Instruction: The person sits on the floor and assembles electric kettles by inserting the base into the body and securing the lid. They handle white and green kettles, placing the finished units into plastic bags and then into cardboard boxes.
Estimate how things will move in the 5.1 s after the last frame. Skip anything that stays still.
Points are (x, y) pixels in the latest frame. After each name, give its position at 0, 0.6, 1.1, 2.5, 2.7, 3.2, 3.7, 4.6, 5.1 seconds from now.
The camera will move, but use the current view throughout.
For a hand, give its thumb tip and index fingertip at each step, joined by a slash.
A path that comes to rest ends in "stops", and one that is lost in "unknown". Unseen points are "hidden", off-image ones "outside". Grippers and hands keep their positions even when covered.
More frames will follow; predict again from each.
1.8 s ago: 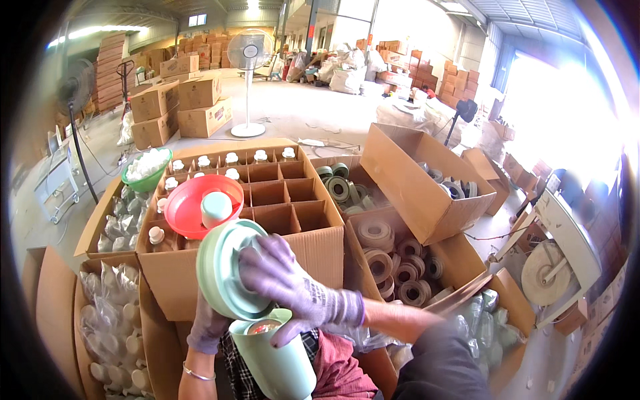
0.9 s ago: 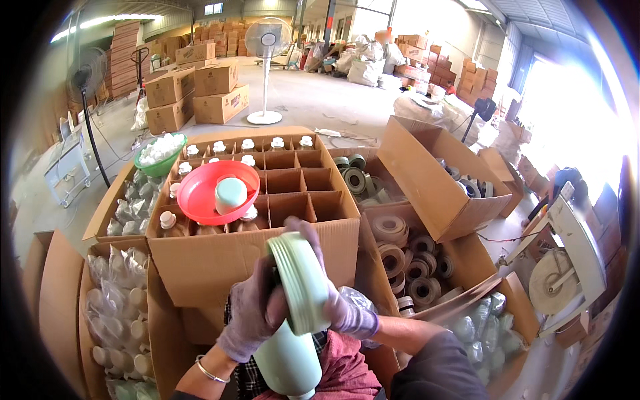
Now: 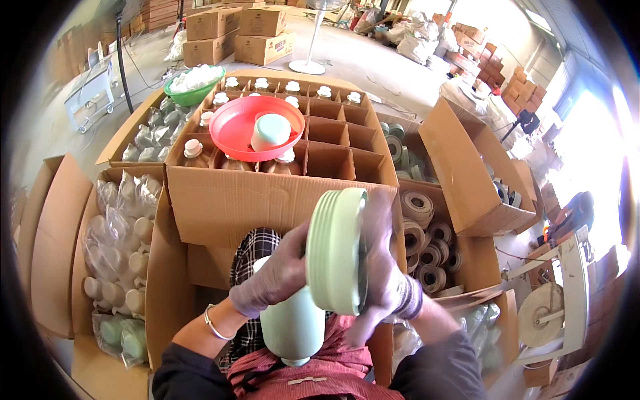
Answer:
mint green kettle body: (292, 322) (292, 322) (292, 322) (292, 322) (292, 322) (292, 322) (290, 315) (316, 346) (312, 302)
mint green round threaded base: (338, 252) (339, 261) (362, 209) (318, 204) (272, 188) (275, 236) (289, 266) (373, 319) (382, 302)
black round screw plug: hidden hidden (359, 209) hidden (284, 193) (291, 228) (297, 256) hidden hidden
left hand: (343, 263)/(343, 222) (337, 271)/(343, 247) (290, 241)/(302, 215) (315, 241)/(298, 192) (272, 192)/(259, 178) (276, 266)/(269, 222) (277, 266)/(284, 263) (284, 328)/(290, 321) (304, 313)/(307, 301)
right hand: (359, 354)/(361, 241) (321, 311)/(335, 228) (417, 205)/(372, 186) (302, 220)/(296, 197) (291, 218)/(284, 177) (338, 214)/(322, 216) (314, 250)/(304, 250) (366, 302)/(366, 299) (386, 268)/(360, 270)

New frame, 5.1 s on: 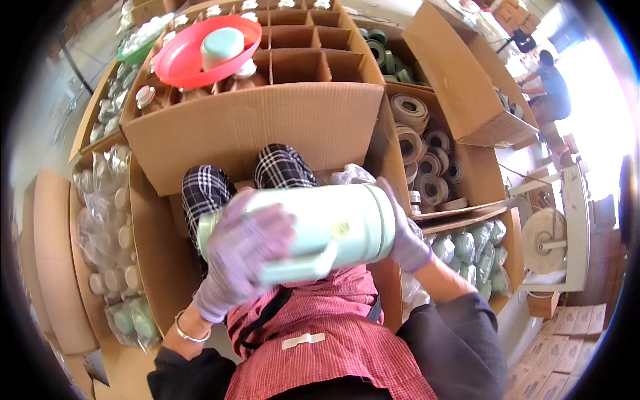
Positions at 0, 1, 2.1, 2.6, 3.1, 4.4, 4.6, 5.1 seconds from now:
mint green kettle body: (300, 232) (322, 234) (302, 215) (278, 202) (212, 186) (135, 184) (188, 247) (196, 263)
mint green round threaded base: (381, 222) (383, 197) (379, 205) (361, 175) (274, 146) (86, 134) (178, 191) (220, 227)
black round screw plug: hidden hidden hidden hidden hidden hidden (179, 188) (223, 223)
red-handled pronged wrench: hidden hidden hidden hidden hidden (216, 55) (216, 58) (200, 89)
left hand: (286, 250)/(287, 234) (257, 224)/(264, 211) (288, 234)/(291, 220) (247, 211)/(252, 203) (159, 198)/(165, 184) (185, 229)/(166, 210) (151, 244)/(162, 232) (167, 231)/(181, 231)
right hand: (380, 180)/(350, 186) (384, 175)/(344, 156) (370, 162)/(338, 176) (352, 136)/(326, 136) (256, 139)/(235, 117) (214, 202)/(208, 191) (222, 51)/(225, 45) (203, 100)/(199, 96)

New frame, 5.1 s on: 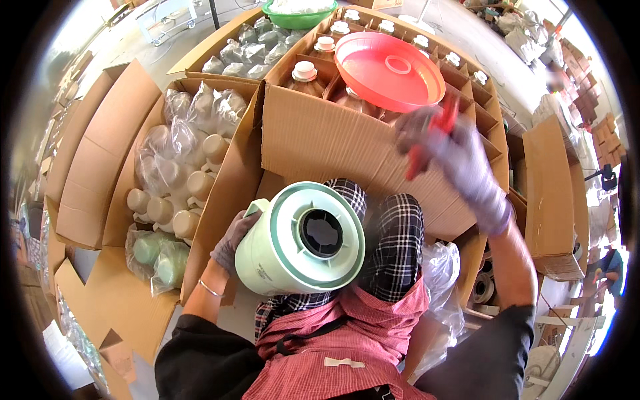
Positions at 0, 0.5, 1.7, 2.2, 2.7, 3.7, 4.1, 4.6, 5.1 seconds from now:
mint green kettle body: (272, 252) (273, 247) (311, 235) (294, 213) (302, 225) (370, 301) stops
mint green round threaded base: (317, 235) (326, 238) (379, 247) (350, 213) (363, 233) hidden hidden hidden hidden
black round screw plug: (322, 233) (331, 238) hidden (370, 229) (376, 242) hidden hidden hidden hidden
mint green cup lid: (417, 83) (417, 83) (417, 83) (417, 83) (417, 83) (417, 83) (417, 83) (382, 235) (379, 229)
red-handled pronged wrench: (430, 138) (397, 244) (407, 243) (404, 258) (399, 254) (431, 84) (411, 87) stops
left hand: (261, 207)/(274, 215) (282, 207)/(291, 211) (258, 219)/(255, 199) (255, 187)/(263, 177) (268, 178)/(276, 178) (271, 106)/(273, 99) (291, 98)/(292, 93) (281, 93)/(283, 91) (249, 108)/(254, 105)
right hand: (414, 142)/(406, 131) (386, 255)/(385, 252) (391, 228)/(390, 241) (395, 252)/(389, 247) (381, 254)/(395, 241) (434, 109)/(436, 95) (412, 142)/(418, 124) (368, 236)/(368, 205) (365, 225)/(371, 203)

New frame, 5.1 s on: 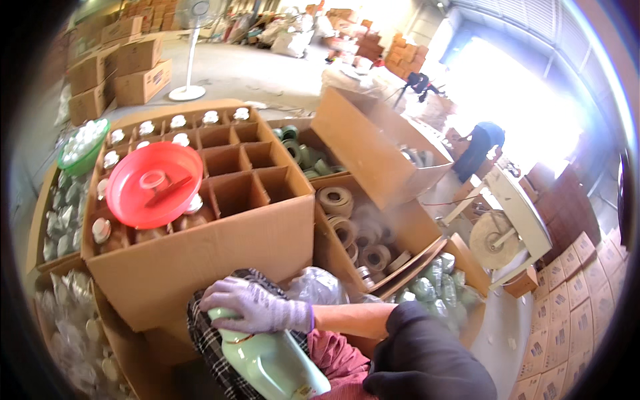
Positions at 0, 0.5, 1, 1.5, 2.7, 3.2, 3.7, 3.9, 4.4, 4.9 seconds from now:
mint green kettle body: (272, 364) (272, 364) (272, 364) (272, 364) outside hidden hidden hidden hidden hidden
mint green cup lid: (230, 320) (254, 312) (254, 312) (254, 312) (174, 389) outside hidden hidden hidden hidden
clear plastic bag: hidden (79, 327) (211, 229) (211, 276) outside hidden hidden hidden hidden hidden
cream white kettle body: outside outside outside outside outside outside outside outside (161, 333) (261, 357)
cream white cup lid: outside outside outside outside outside outside outside outside outside (132, 212)
left hand: (90, 284)/(91, 278) (56, 311)/(58, 294) (210, 316)/(178, 250) (160, 291)/(169, 275) outside unknown
right hand: (216, 328)/(205, 310) (158, 320)/(148, 298) (253, 158)/(233, 164) (268, 255)/(256, 238) (328, 379)/(319, 374) (215, 389)/(196, 392) (215, 358)/(200, 356) (215, 361)/(201, 360) (224, 265)/(190, 257) (264, 331)/(266, 320)

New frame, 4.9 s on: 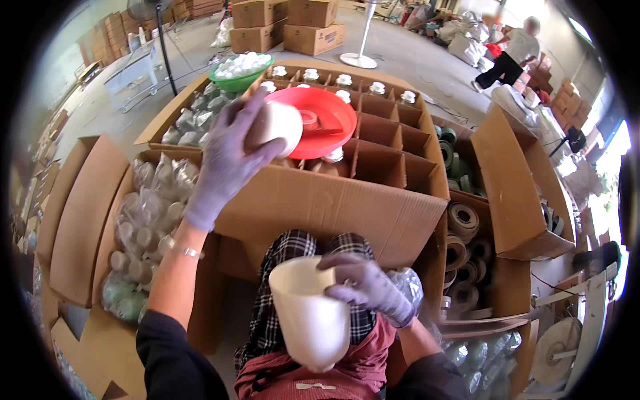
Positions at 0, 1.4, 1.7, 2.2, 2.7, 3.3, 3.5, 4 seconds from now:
cream white kettle body: (311, 312) (315, 309) (315, 309) (315, 309) (272, 330) (250, 318) (266, 291) (268, 288)
cream white cup lid: (274, 128) (300, 122) stops
silver glass vacuum liner: (407, 102) (427, 88) (351, 184) (286, 191) (216, 283) (267, 314) (292, 286) (306, 285)
left hand: (279, 147)/(264, 96) (360, 206)/(361, 189) (311, 215)/(276, 152) (218, 159)/(238, 148) (197, 286)/(206, 266) (232, 310)/(236, 289) (247, 305)/(246, 284) (257, 303)/(253, 283)
right hand: (333, 292)/(342, 285) (476, 89)/(482, 81) (433, 176)/(415, 174) (343, 249)/(341, 230) (330, 382)/(331, 350) (271, 365)/(243, 283) (271, 343)/(281, 235) (278, 343)/(291, 252)

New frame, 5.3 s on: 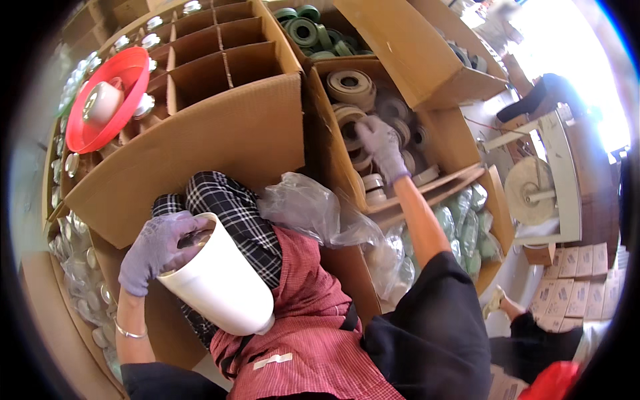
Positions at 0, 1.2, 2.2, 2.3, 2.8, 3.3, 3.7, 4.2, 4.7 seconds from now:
cream white kettle body: (220, 278) (197, 316) (191, 319) (198, 323) (275, 314) (239, 300) (224, 295) (228, 308) (228, 337)
silver glass vacuum liner: (194, 238) (168, 272) hidden hidden hidden hidden hidden hidden hidden
beige round threaded base: (351, 128) (174, 173) (189, 249) (188, 267) (341, 273) (348, 240) (306, 233) (295, 262) (259, 327)
left hand: (206, 249)/(208, 223) (190, 245)/(149, 170) (159, 236)/(170, 208) (180, 227)/(175, 195) (238, 289)/(253, 284) (193, 314)/(195, 287) (186, 281)/(194, 267) (184, 278)/(198, 266) (216, 286)/(224, 277)
right hand: (357, 131)/(360, 128) (180, 196)/(161, 167) (209, 254)/(187, 234) (234, 290)/(194, 266) (319, 236)/(315, 228) (314, 195)/(290, 185) (302, 210)/(268, 191) (301, 268)/(248, 217) (318, 371)/(216, 328)

